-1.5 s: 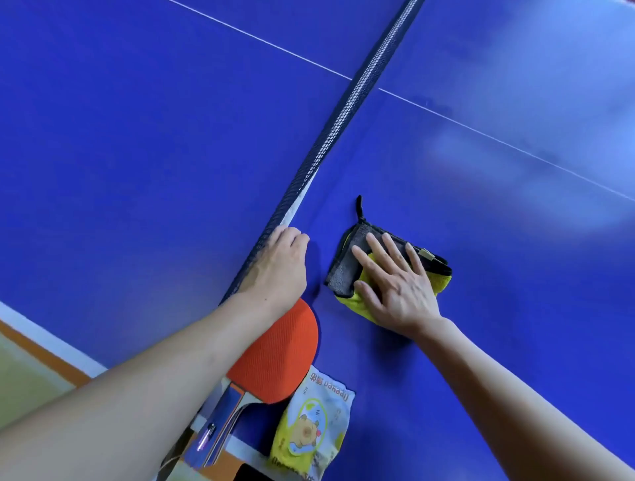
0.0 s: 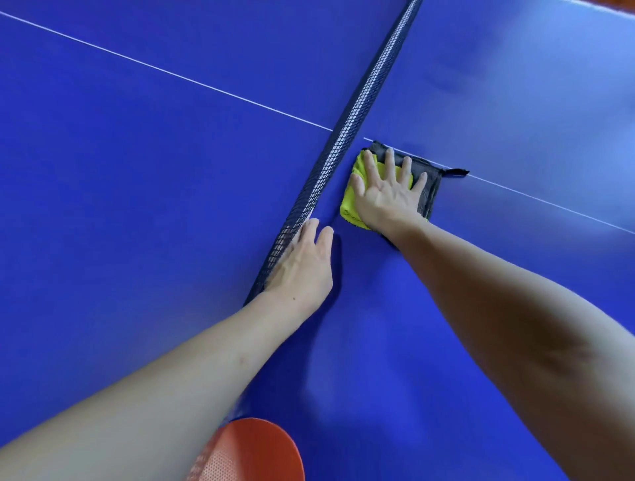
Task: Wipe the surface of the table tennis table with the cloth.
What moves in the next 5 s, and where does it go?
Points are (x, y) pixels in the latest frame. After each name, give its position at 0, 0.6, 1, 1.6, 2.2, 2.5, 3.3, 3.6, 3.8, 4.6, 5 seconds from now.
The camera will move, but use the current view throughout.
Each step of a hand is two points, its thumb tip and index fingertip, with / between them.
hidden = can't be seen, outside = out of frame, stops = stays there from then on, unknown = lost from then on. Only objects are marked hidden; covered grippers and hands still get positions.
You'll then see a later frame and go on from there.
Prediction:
yellow-green and gray cleaning cloth: (390, 186) (421, 201) (586, 254) outside (458, 210) (381, 199) outside outside outside (367, 261) (549, 329)
left hand: (310, 256)/(327, 229) (352, 256)/(361, 232) (501, 304)/(505, 275) (586, 329)/(591, 301) (358, 254)/(361, 229) (318, 257)/(322, 232) outside outside/(634, 350) (536, 358)/(538, 327) (307, 323)/(307, 299) (462, 368)/(455, 336)
right hand: (358, 175)/(370, 154) (398, 191)/(402, 170) (566, 241)/(567, 216) outside (430, 200)/(433, 175) (352, 200)/(345, 176) outside outside (625, 352)/(634, 317) (342, 269)/(331, 241) (519, 330)/(511, 291)

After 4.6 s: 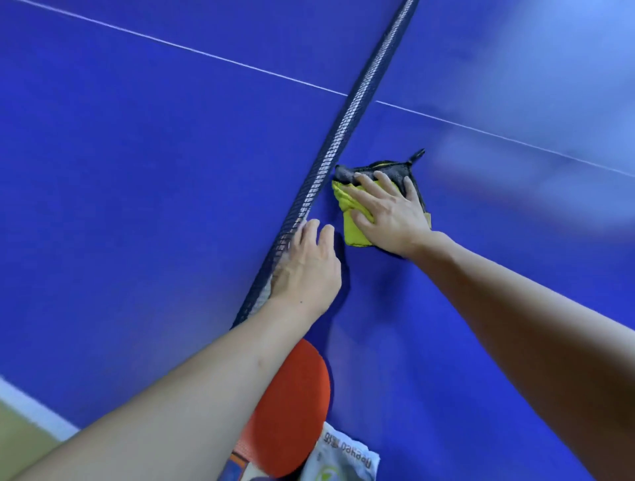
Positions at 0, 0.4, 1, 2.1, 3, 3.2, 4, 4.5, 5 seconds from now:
yellow-green and gray cleaning cloth: (379, 204) (551, 258) outside (376, 248) outside outside (344, 270) (433, 352) outside
left hand: (326, 253)/(325, 235) (469, 287)/(462, 262) outside (296, 304)/(300, 277) outside (609, 412)/(603, 378) (282, 350)/(285, 320) (333, 401)/(335, 365) outside/(540, 479)
right hand: (356, 212)/(345, 188) (523, 259)/(515, 226) outside (348, 260)/(335, 236) outside outside (314, 282)/(302, 257) (411, 372)/(389, 339) outside

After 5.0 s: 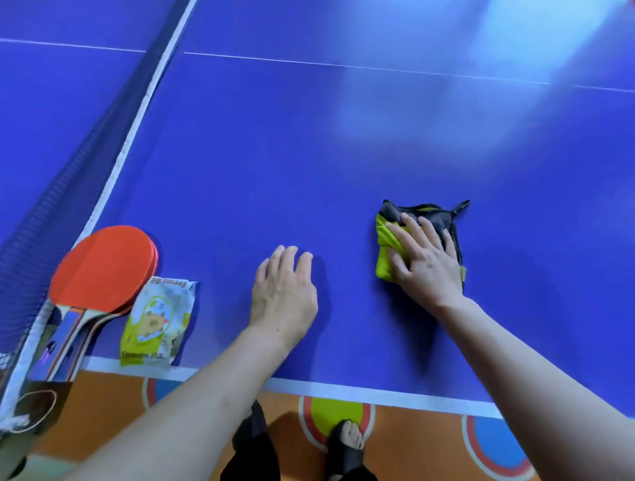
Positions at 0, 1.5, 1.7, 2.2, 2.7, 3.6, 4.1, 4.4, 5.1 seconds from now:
yellow-green and gray cleaning cloth: (420, 246) (342, 307) (376, 308) (276, 338) (380, 365) (285, 173) (238, 94) (219, 70) (236, 46)
left hand: (302, 280)/(303, 257) (194, 349)/(198, 322) (195, 366)/(199, 339) (168, 405)/(173, 373) (279, 401)/(281, 370) (216, 186)/(215, 171) (191, 106)/(190, 97) (186, 96)/(183, 83) (185, 77)/(185, 65)
right hand: (394, 252)/(390, 226) (315, 317)/(317, 288) (346, 308)/(352, 281) (241, 363)/(236, 335) (345, 372)/(345, 337) (260, 180)/(258, 165) (219, 102)/(212, 95) (200, 75)/(193, 71) (218, 47)/(220, 34)

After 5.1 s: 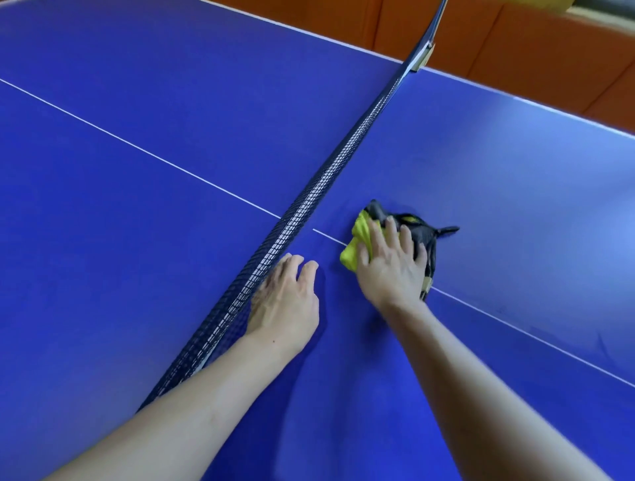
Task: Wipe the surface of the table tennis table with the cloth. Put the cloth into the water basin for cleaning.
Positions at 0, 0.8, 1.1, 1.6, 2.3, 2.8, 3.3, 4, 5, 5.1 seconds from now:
yellow-green and gray cleaning cloth: (389, 248) (483, 292) (589, 355) outside outside outside outside hidden hidden hidden
left hand: (305, 288)/(311, 264) (381, 333)/(388, 306) (510, 394)/(510, 359) outside outside outside outside unknown
right hand: (364, 243)/(372, 221) (457, 285)/(458, 263) (565, 345)/(559, 316) outside outside outside outside unknown

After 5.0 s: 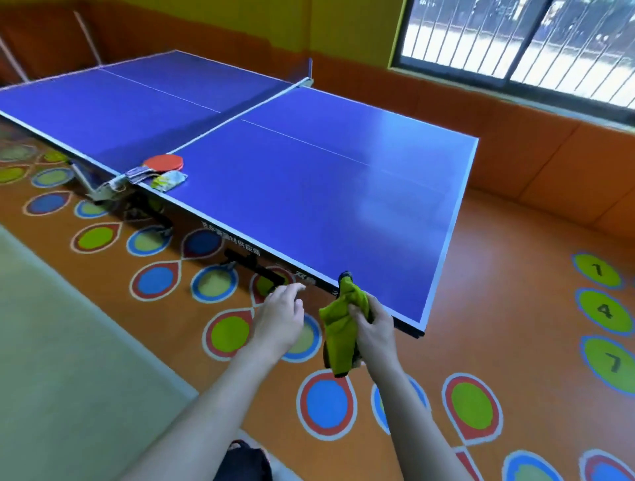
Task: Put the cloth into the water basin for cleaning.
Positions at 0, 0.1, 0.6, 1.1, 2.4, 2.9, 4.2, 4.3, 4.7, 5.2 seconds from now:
yellow-green and gray cleaning cloth: (343, 325) (322, 315) (137, 279) outside outside outside outside outside outside outside
left hand: (298, 298)/(303, 287) (284, 294)/(286, 282) (117, 267)/(118, 258) outside outside outside outside outside outside outside
right hand: (352, 305)/(348, 296) (331, 293)/(327, 285) (149, 251)/(146, 250) outside outside outside outside outside outside outside

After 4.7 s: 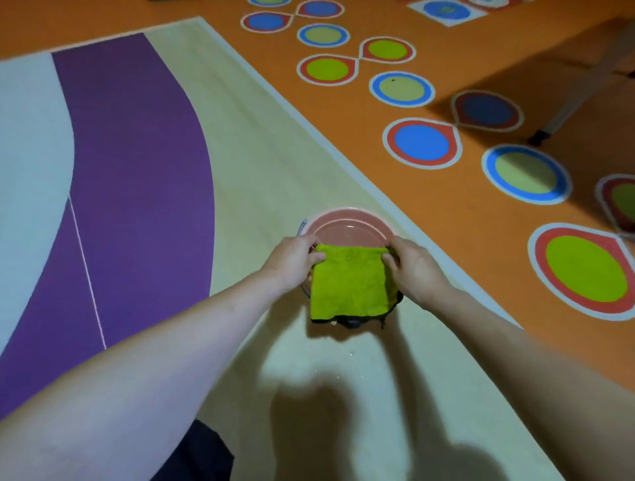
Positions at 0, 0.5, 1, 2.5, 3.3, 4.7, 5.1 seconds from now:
yellow-green and gray cleaning cloth: (352, 284) (344, 298) (342, 299) (347, 303) (333, 295) hidden hidden
small pink bucket with gray handle: (348, 241) (348, 241) (348, 241) (349, 252) (349, 256) (259, 218) hidden
left hand: (323, 253)/(321, 251) (297, 289)/(301, 290) (298, 290)/(302, 284) (293, 254)/(305, 272) (295, 288)/(291, 279) unknown
right hand: (386, 255)/(387, 255) (361, 288)/(362, 278) (363, 302)/(356, 292) (347, 276)/(371, 284) (362, 247)/(366, 256) outside unknown

